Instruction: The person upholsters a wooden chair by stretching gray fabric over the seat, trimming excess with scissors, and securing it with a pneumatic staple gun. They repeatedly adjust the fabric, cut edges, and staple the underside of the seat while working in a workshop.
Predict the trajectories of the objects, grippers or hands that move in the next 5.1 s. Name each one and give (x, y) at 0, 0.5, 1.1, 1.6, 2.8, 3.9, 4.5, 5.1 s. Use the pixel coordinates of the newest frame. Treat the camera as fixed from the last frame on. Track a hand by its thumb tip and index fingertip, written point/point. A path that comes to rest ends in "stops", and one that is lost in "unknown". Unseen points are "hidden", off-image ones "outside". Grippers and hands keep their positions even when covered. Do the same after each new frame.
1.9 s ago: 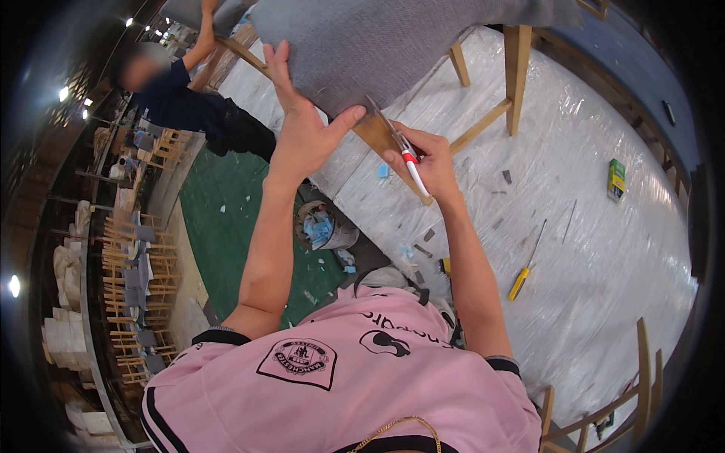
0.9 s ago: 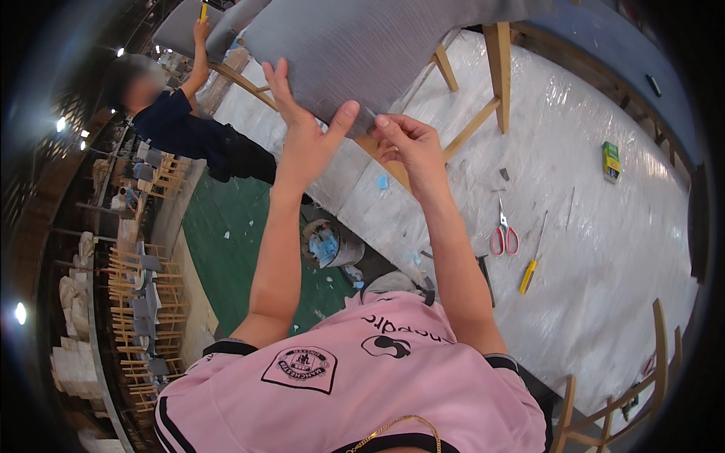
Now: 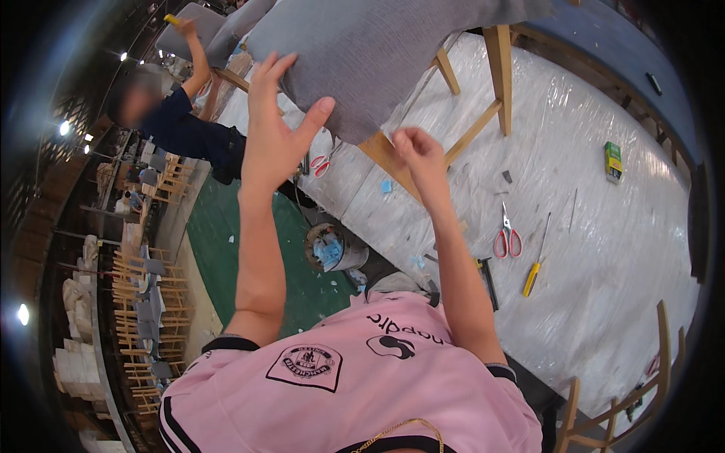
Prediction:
yellow and black pneumatic staple gun: (486, 283) (486, 283) (486, 283) (486, 283) (486, 283) (486, 283) (476, 287) (499, 261)
left hand: (334, 106)/(290, 53) (364, 92)/(339, 17) (370, 97)/(371, 20) (407, 70)/(417, 17) (364, 149)/(378, 145) (398, 148)/(418, 157) (308, 123)/(362, 103) (286, 95)/(334, 78)
right hand: (389, 137)/(392, 141) (367, 113)/(366, 111) (361, 113)/(360, 111) (367, 119)/(363, 118) (403, 129)/(406, 115) (446, 113)/(450, 118) (468, 283)/(463, 284) (503, 268)/(505, 248)

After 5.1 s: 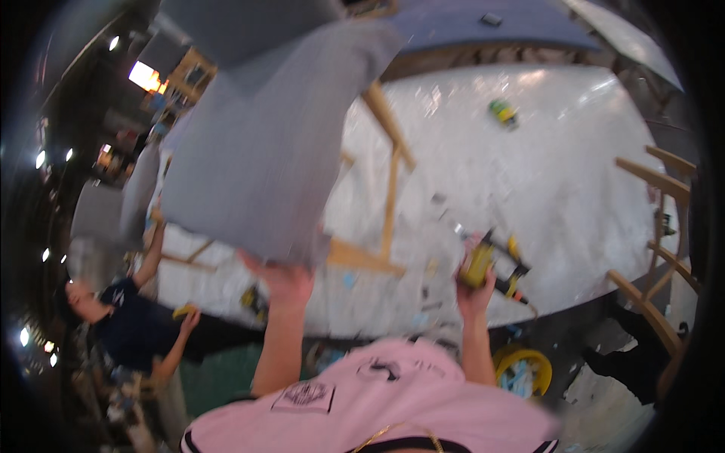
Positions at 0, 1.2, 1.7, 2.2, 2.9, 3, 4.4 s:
red and white scissors: (468, 234) (468, 234) (468, 234) (468, 234) (463, 217) (464, 210) (363, 159)
yellow and black pneumatic staple gun: (487, 264) (399, 236) (484, 285) (480, 299) stops
left hand: (234, 243)/(263, 206) (225, 268)/(256, 215) (325, 292)/(321, 282) (356, 278)/(348, 261) (321, 256)/(338, 249) (321, 250)/(338, 244) (337, 226)/(343, 223)
right hand: (491, 266)/(481, 251) (379, 258)/(360, 234) (467, 294)/(470, 286) (471, 294)/(474, 289) (464, 230)/(456, 213) (463, 226)/(454, 207) (392, 185)/(349, 168)

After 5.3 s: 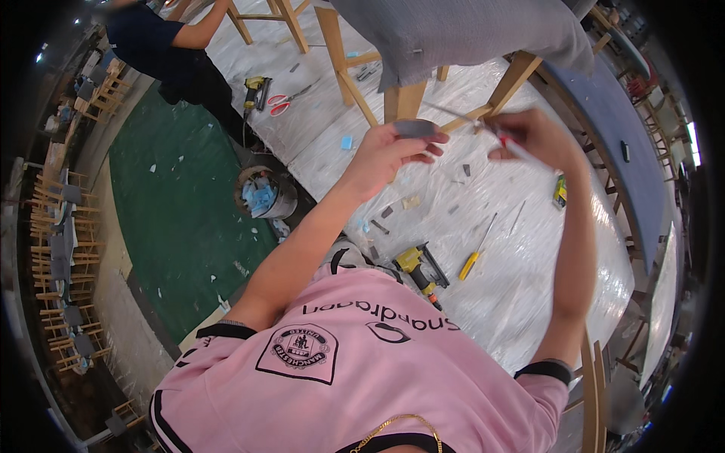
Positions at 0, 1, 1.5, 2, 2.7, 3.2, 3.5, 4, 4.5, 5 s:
red and white scissors: (489, 131) (438, 167) (420, 135) (414, 190) (367, 192) (375, 181) (384, 210) (370, 355) (424, 304) (456, 228)
small gray fabric scrap: hidden hidden (417, 106) (413, 164) (349, 220) hidden hidden hidden hidden hidden
left hand: (422, 129)/(436, 133) (413, 114)/(408, 126) (417, 118)/(414, 131) (407, 173)/(400, 180) (355, 216)/(368, 227) (388, 186)/(391, 203) (382, 199)/(388, 213) (384, 203)/(391, 215) (427, 188)/(438, 189) (425, 27)/(435, 16)
right hand: (485, 160)/(487, 129) (409, 200)/(459, 176) (398, 163)/(458, 148) (404, 213)/(430, 201) (363, 214)/(380, 203) (369, 197)/(389, 190) (373, 212)/(392, 211) (368, 351)/(368, 358) (415, 298)/(420, 304) (462, 250)/(474, 247)

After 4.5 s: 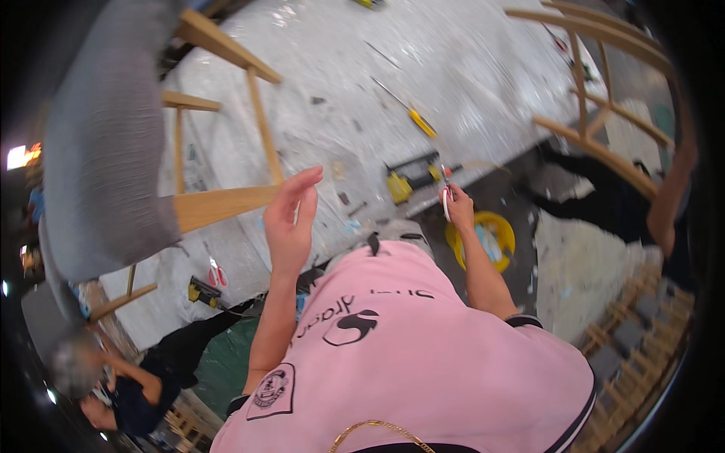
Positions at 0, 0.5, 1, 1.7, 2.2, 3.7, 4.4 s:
red and white scissors: (447, 190) (376, 135) stops
long yellow-handled screwdriver: (410, 112) (410, 112) (404, 111) (184, 172) (148, 208) (154, 215) (151, 202)
left hand: (307, 197)/(314, 178) (115, 223)/(104, 209) (63, 235)/(48, 233) (58, 243)/(21, 223) (64, 251)/(22, 218) (50, 237)/(24, 219) (38, 263)/(32, 245)
right hand: (439, 192)/(447, 187) (402, 126)/(403, 111) (409, 122)/(408, 121) (229, 168)/(217, 157) (188, 200)/(175, 186) (189, 215)/(177, 199) (191, 196)/(178, 179)

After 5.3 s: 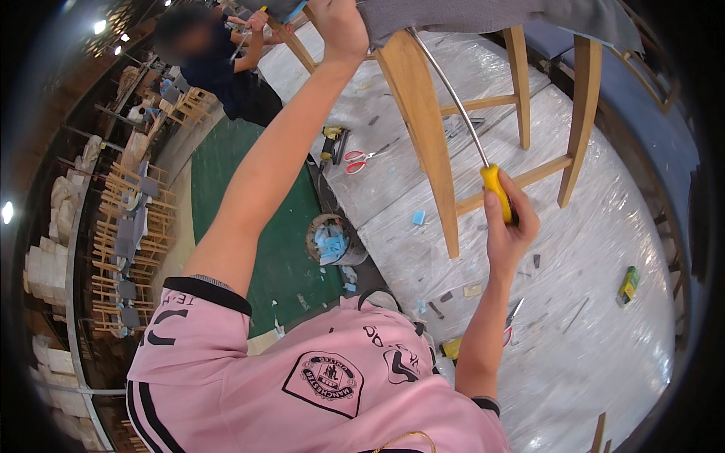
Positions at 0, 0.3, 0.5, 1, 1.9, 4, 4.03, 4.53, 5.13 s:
wooden chair with gray upholstery: (464, 14) (464, 14) (464, 14) (464, 14) (464, 14) (464, 14) (525, 105) (557, 42) (593, 11)
long yellow-handled screwdriver: (484, 159) (472, 177) (473, 177) (460, 170) (462, 158) (479, 255) (473, 261) (549, 309) (582, 346)
left hand: outside outside outside outside (403, 11)/outside (459, 232)/(473, 203) (464, 248)/(479, 225) unknown
right hand: (484, 192)/(498, 173) (476, 215)/(491, 194) (475, 212)/(489, 191) (460, 202)/(473, 185) (468, 180)/(473, 163) (481, 244)/(471, 240) (479, 247)/(467, 242) (563, 294)/(550, 280) (557, 347)/(577, 339)

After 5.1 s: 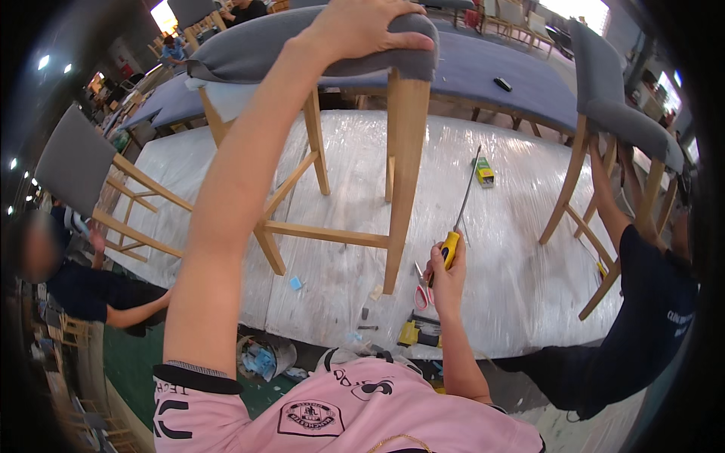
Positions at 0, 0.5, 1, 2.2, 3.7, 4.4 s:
wooden chair with gray upholstery: (283, 51) (313, 56) (323, 57) stops
long yellow-handled screwdriver: (458, 224) (454, 221) (436, 215) (435, 215) (433, 200) (440, 198)
left hand: (426, 47)/(413, 8) (403, 54)/(423, 18) (412, 46)/(433, 21) (410, 46)/(429, 20) stops
right hand: (440, 244)/(451, 227) (439, 253)/(458, 231) (424, 247)/(446, 232) (421, 251)/(443, 233) (419, 228)/(438, 215) (426, 226)/(443, 213)

